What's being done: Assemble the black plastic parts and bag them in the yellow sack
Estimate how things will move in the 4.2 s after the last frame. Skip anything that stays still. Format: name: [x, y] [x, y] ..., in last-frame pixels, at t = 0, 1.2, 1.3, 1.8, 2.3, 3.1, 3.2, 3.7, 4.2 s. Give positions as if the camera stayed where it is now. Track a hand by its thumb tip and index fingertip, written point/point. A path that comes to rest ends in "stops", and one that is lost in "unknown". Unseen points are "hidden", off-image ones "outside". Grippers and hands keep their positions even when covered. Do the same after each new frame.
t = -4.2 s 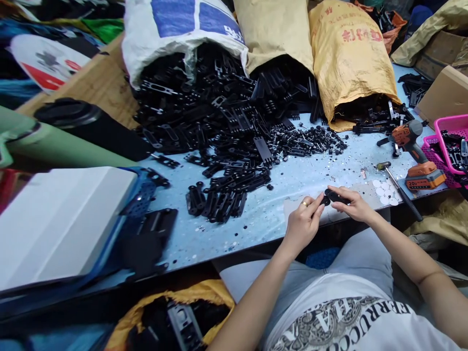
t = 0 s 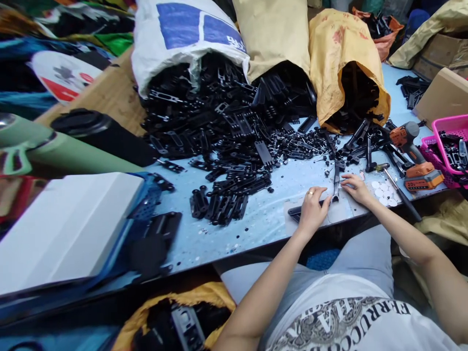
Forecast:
black plastic hinged bracket: [307, 208] [302, 215] [302, 215] [318, 207] [318, 207] [316, 209] [319, 209] [323, 222] [337, 251]
black plastic link arm: [336, 182] [333, 211] [332, 211] [346, 207] [346, 207] [348, 206] [348, 207] [343, 219] hidden
left hand: [331, 196]/[329, 190] [327, 220]/[322, 207] [329, 221]/[322, 207] [331, 186]/[332, 176] [299, 197]/[302, 197] [300, 215]/[302, 205] [310, 217]/[312, 205] [320, 218]/[316, 220] [306, 263]/[330, 227]
right hand: [343, 187]/[341, 187] [335, 216]/[338, 210] [334, 216]/[338, 210] [342, 191]/[346, 190] [346, 180]/[344, 179] [336, 208]/[332, 204] [340, 216]/[333, 203] [344, 223]/[358, 210] [334, 210]/[314, 201]

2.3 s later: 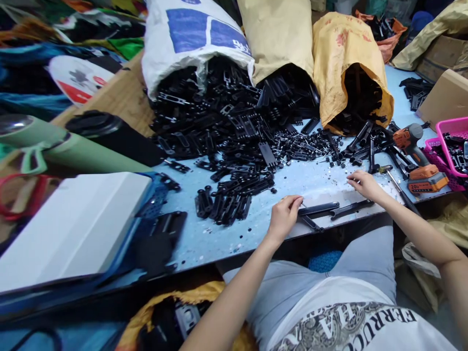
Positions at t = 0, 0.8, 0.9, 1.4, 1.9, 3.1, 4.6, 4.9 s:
black plastic hinged bracket: [319, 209] [318, 210] [321, 210] [325, 223] [340, 253] [295, 174] stops
black plastic link arm: [351, 209] [350, 207] [350, 208] [345, 220] hidden hidden hidden hidden
black plastic hinged bracket: hidden hidden hidden hidden hidden [309, 187] [317, 208] [317, 206]
left hand: [301, 198]/[304, 198] [302, 216]/[304, 206] [312, 218]/[314, 206] [322, 220]/[318, 221] [308, 264]/[332, 229] [215, 215]/[211, 209] [305, 208]/[304, 192] [310, 210]/[321, 203]
right hand: [348, 181]/[346, 180] [338, 209]/[334, 205] [341, 217]/[335, 205] [346, 225]/[360, 211] [336, 211]/[317, 203] [322, 187]/[317, 182] [317, 177]/[314, 168] [327, 142]/[334, 140]

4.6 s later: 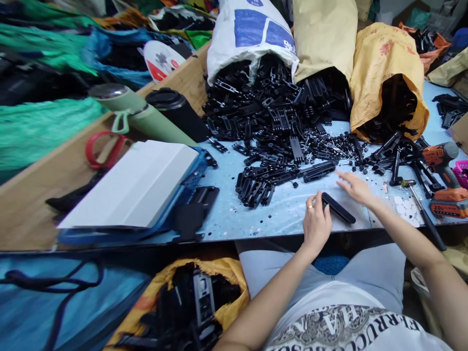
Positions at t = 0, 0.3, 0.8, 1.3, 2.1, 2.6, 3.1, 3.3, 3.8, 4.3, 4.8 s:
black plastic hinged bracket: [338, 208] [336, 206] [328, 207] [327, 210] [327, 209] [332, 205] [327, 200] [327, 200] [323, 199] [323, 199] [322, 203]
black plastic link arm: hidden hidden [357, 212] [366, 211] [366, 205] [366, 204] [358, 194] [356, 196] [366, 197] [363, 194] [368, 206]
small hammer with black handle: [422, 210] [422, 210] [422, 210] [422, 210] [422, 210] [422, 210] [422, 210] [422, 210] [420, 206] [414, 180] [407, 192]
left hand: [326, 205]/[328, 189] [329, 208]/[341, 204] [345, 213]/[346, 201] [350, 225]/[344, 205] [349, 221]/[345, 200] [350, 208]/[347, 199] [318, 203]/[319, 195] [318, 201]/[320, 191] [365, 222]/[358, 196] [378, 232]/[367, 198] [364, 215]/[353, 191]
right hand: [341, 178]/[339, 168] [355, 146]/[361, 145] [358, 219]/[364, 215] [358, 220]/[363, 215] [357, 216]/[364, 211] [358, 209]/[363, 206] [354, 195]/[358, 198] [350, 200]/[357, 201] [387, 191]/[391, 185] [418, 191]/[407, 197] [405, 194]/[406, 201]

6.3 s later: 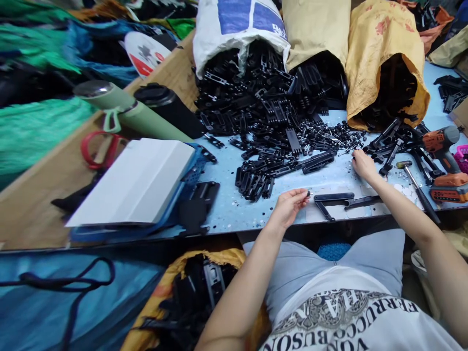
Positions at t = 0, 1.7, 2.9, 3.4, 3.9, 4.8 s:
black plastic hinged bracket: [333, 198] [337, 196] [323, 195] [312, 173] stops
black plastic hinged bracket: hidden hidden hidden hidden [334, 184] [343, 194]
left hand: [309, 192]/[306, 191] [334, 207]/[334, 194] [339, 202]/[339, 188] unknown
right hand: [354, 160]/[352, 157] [358, 206]/[367, 196] [324, 153]/[323, 154] [291, 139]/[293, 132] [339, 189]/[335, 176] [341, 186]/[335, 176]

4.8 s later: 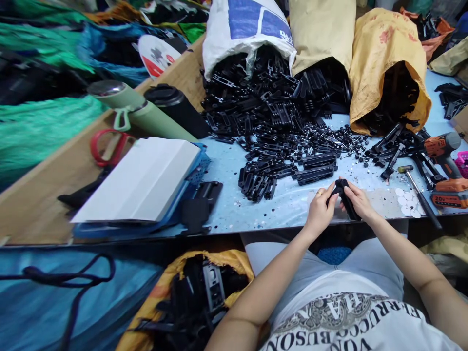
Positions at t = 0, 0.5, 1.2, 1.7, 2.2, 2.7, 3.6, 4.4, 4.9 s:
black plastic hinged bracket: [345, 197] [344, 192] [339, 203] [331, 205] [329, 206] [329, 207] [344, 199] stops
black plastic link arm: hidden hidden [389, 167] [360, 212] [357, 212] [357, 208] [371, 205] [371, 205] [366, 205]
left hand: [335, 195]/[337, 184] [335, 192]/[338, 179] [335, 202]/[342, 197] [356, 216]/[352, 199] [350, 219]/[349, 199] [351, 214]/[348, 201] [360, 169]/[359, 168] [326, 193]/[329, 189] [326, 198]/[332, 193]
right hand: [344, 189]/[338, 179] [343, 196]/[340, 177] [396, 164]/[388, 160] [364, 217]/[369, 211] [363, 214]/[368, 210] [364, 209]/[368, 203] [397, 161]/[393, 158] [364, 194]/[362, 195] [361, 199]/[356, 195]

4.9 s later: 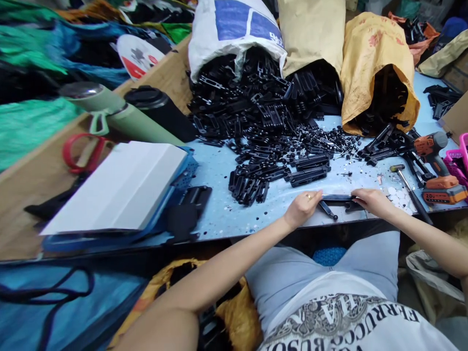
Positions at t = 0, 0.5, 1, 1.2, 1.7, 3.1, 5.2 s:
black plastic hinged bracket: [336, 199] [331, 199] [332, 198] [332, 200] [334, 200] [356, 314] [303, 178]
black plastic link arm: [360, 204] [369, 201] [371, 203] [372, 205] [375, 206] [378, 306] hidden
left hand: [319, 199]/[325, 193] [328, 210]/[322, 216] [325, 209]/[320, 215] [328, 208]/[324, 213] [329, 209]/[324, 213] [336, 307]/[343, 291] [295, 182]/[291, 187]
right hand: [354, 199]/[349, 195] [330, 207]/[324, 191] [325, 201]/[316, 190] [330, 201]/[316, 190] [330, 203]/[319, 192] [390, 328]/[370, 281] [350, 207]/[353, 195]

